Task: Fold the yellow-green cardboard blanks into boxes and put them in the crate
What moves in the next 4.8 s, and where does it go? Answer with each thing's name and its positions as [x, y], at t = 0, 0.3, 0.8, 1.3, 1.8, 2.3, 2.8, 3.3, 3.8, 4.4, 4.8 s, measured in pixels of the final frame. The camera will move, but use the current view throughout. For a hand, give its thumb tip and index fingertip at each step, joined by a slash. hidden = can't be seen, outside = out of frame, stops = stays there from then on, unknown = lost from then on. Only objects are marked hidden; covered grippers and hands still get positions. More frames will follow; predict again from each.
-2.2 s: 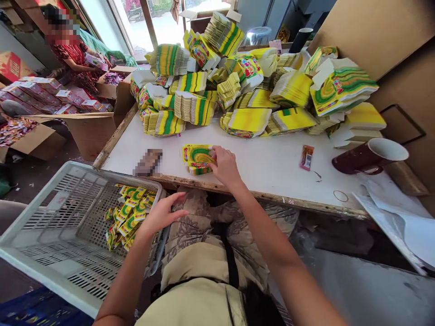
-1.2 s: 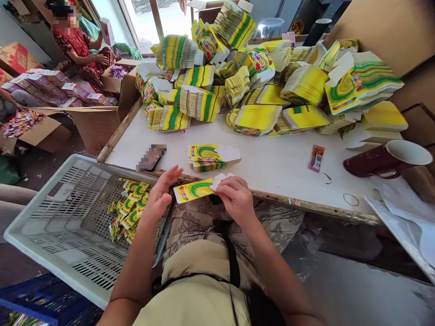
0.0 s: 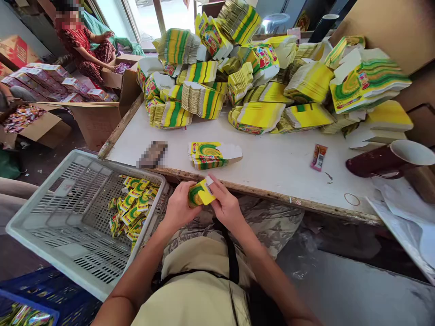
yellow-green cardboard box blank: [200, 193] [202, 194] [187, 194] hidden hidden hidden hidden hidden hidden hidden hidden
yellow-green cardboard box blank: [210, 150] [210, 150] [210, 150] [208, 148] [179, 184] [192, 189] [203, 196] [198, 192] [198, 194] hidden hidden
yellow-green cardboard box blank: hidden hidden hidden hidden [208, 152] [208, 152] [208, 152] [208, 152] [208, 152] [206, 152] [180, 184]
left hand: [198, 203]/[197, 185] [198, 205]/[201, 186] [183, 206]/[182, 186] [189, 207]/[188, 186] [176, 180]/[176, 171] [175, 207]/[181, 166] [206, 207]/[200, 181] [196, 203]/[195, 182] [197, 205]/[197, 186] [159, 210]/[155, 195] [181, 185]/[189, 173]
right hand: [208, 196]/[203, 180] [208, 203]/[202, 199] [196, 195]/[198, 174] [215, 159]/[217, 146] [188, 197]/[190, 188] [209, 189]/[206, 194] [204, 190]/[195, 181] [204, 196]/[196, 181] [203, 203]/[198, 196] [216, 157]/[215, 147] [191, 197]/[198, 183]

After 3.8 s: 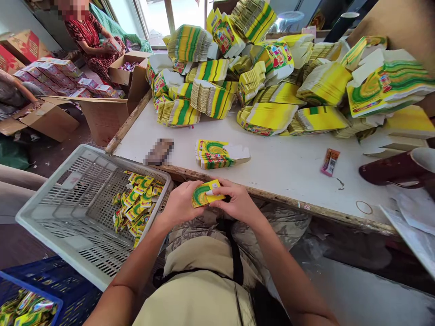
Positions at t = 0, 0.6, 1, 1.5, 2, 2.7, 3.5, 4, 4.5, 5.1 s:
yellow-green cardboard box blank: [217, 150] [214, 151] [189, 182] [198, 185] [211, 192] [210, 195] [178, 188] hidden hidden hidden
yellow-green cardboard box blank: hidden hidden [218, 150] [218, 150] [218, 150] [218, 150] [218, 150] [212, 153] [190, 182] [207, 193]
left hand: [203, 204]/[204, 185] [165, 206]/[161, 191] [190, 183]/[197, 171] [193, 183]/[194, 179] [210, 210]/[208, 183] [205, 205]/[205, 183] [177, 201]/[172, 183] [196, 200]/[192, 180] [181, 182]/[191, 172] [209, 212]/[204, 181]
right hand: [210, 203]/[206, 195] [225, 157]/[224, 146] [199, 196]/[206, 182] [209, 190]/[208, 191] [214, 199]/[221, 182] [215, 198]/[211, 180] [208, 183]/[215, 166] [220, 162]/[222, 149] [196, 199]/[199, 193] [212, 198]/[208, 192]

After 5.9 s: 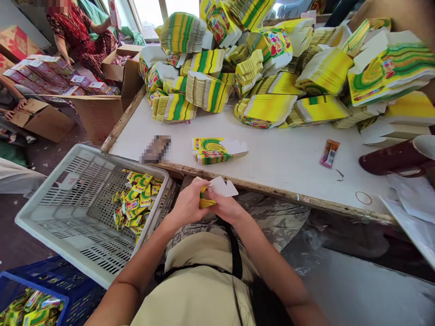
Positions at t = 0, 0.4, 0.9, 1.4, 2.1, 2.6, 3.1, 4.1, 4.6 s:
yellow-green cardboard box blank: [209, 195] [205, 193] [204, 191] [161, 183] hidden hidden hidden hidden hidden
yellow-green cardboard box blank: [215, 146] [215, 146] [215, 146] [215, 146] [197, 157] [196, 176] [212, 188] [206, 187] [204, 187]
left hand: [205, 205]/[210, 185] [206, 203]/[206, 181] [203, 201]/[201, 183] [164, 195]/[156, 179] [191, 180]/[194, 159] [189, 178]/[193, 169] [216, 216]/[212, 174] [204, 197]/[201, 178] [205, 197]/[203, 178]
right hand: [209, 188]/[198, 183] [205, 198]/[204, 177] [212, 198]/[204, 190] [207, 182]/[211, 172] [206, 169]/[213, 161] [204, 188]/[205, 187] [223, 195]/[213, 194] [212, 192]/[205, 176] [207, 196]/[202, 189]

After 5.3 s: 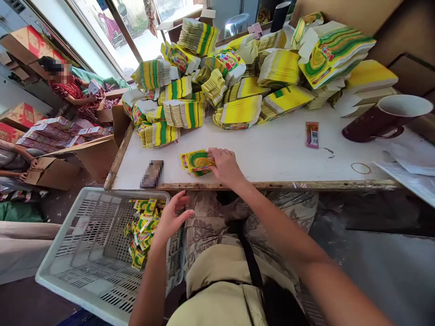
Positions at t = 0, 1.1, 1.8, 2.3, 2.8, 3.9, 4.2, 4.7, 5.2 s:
yellow-green cardboard box blank: [199, 160] [202, 197] [201, 198] [200, 201] [197, 202] hidden hidden hidden hidden
yellow-green cardboard box blank: hidden [204, 159] [204, 159] [204, 159] [204, 159] [183, 185] [185, 194] [186, 189] [194, 190]
left hand: [192, 209]/[186, 191] [209, 217]/[199, 190] [206, 214]/[203, 196] [202, 212]/[197, 196] [196, 212]/[190, 195] [170, 185]/[174, 172] [173, 200]/[172, 181] [173, 190]/[185, 177] [178, 193]/[185, 185]
right hand: [209, 166]/[206, 154] [207, 204]/[203, 196] [203, 210]/[195, 192] [208, 205]/[200, 202] [200, 209]/[197, 187] [198, 196]/[195, 185] [195, 201]/[201, 192] [196, 204]/[203, 191] [204, 197]/[206, 196]

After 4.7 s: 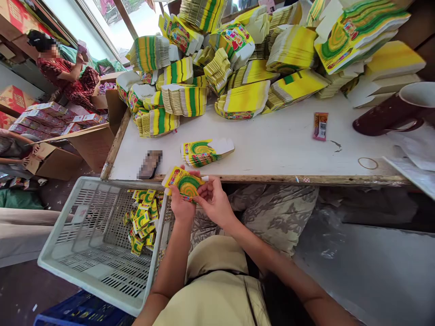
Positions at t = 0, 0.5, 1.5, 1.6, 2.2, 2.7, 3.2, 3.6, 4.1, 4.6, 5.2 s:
yellow-green cardboard box blank: [184, 183] [192, 183] [214, 196] [213, 196] [208, 190] [205, 189] [147, 205] hidden hidden hidden hidden
yellow-green cardboard box blank: [203, 149] [203, 149] [203, 149] [203, 149] [203, 149] [203, 149] [203, 149] [197, 150] [169, 188] [199, 190] [207, 197]
left hand: [170, 184]/[183, 170] [176, 187]/[183, 178] [218, 207]/[214, 186] [216, 207]/[213, 188] [206, 203]/[204, 185] [205, 201]/[200, 183] [154, 215]/[144, 200] [184, 206]/[181, 191] [154, 192]/[176, 178] [165, 201]/[189, 182] [212, 208]/[204, 185]
right hand: [194, 197]/[202, 185] [203, 191]/[205, 190] [211, 188]/[202, 182] [211, 192]/[203, 179] [216, 195]/[209, 178] [213, 199]/[204, 192] [207, 162]/[206, 148] [210, 158]/[207, 146] [182, 212]/[183, 199] [218, 187]/[214, 192] [204, 195]/[195, 187]

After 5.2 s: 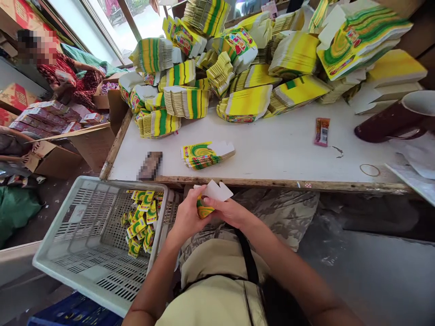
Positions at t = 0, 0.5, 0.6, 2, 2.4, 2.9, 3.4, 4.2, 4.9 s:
yellow-green cardboard box blank: [207, 201] [202, 196] [201, 194] hidden hidden hidden hidden hidden hidden
yellow-green cardboard box blank: [204, 151] [204, 151] [204, 151] [191, 163] [179, 194] [196, 197] [211, 203] [207, 199] [200, 195]
left hand: [211, 211]/[204, 188] [203, 206]/[198, 187] [198, 206]/[194, 190] [193, 203]/[191, 185] [165, 188]/[178, 185] [173, 204]/[185, 184] [213, 217]/[206, 191] [208, 210]/[200, 193] [203, 205]/[198, 189]
right hand: [204, 198]/[195, 189] [210, 199]/[200, 183] [211, 198]/[200, 183] [203, 176]/[202, 161] [186, 213]/[188, 204] [214, 194]/[213, 198] [212, 198]/[212, 179] [218, 200]/[203, 190] [207, 201]/[202, 197]

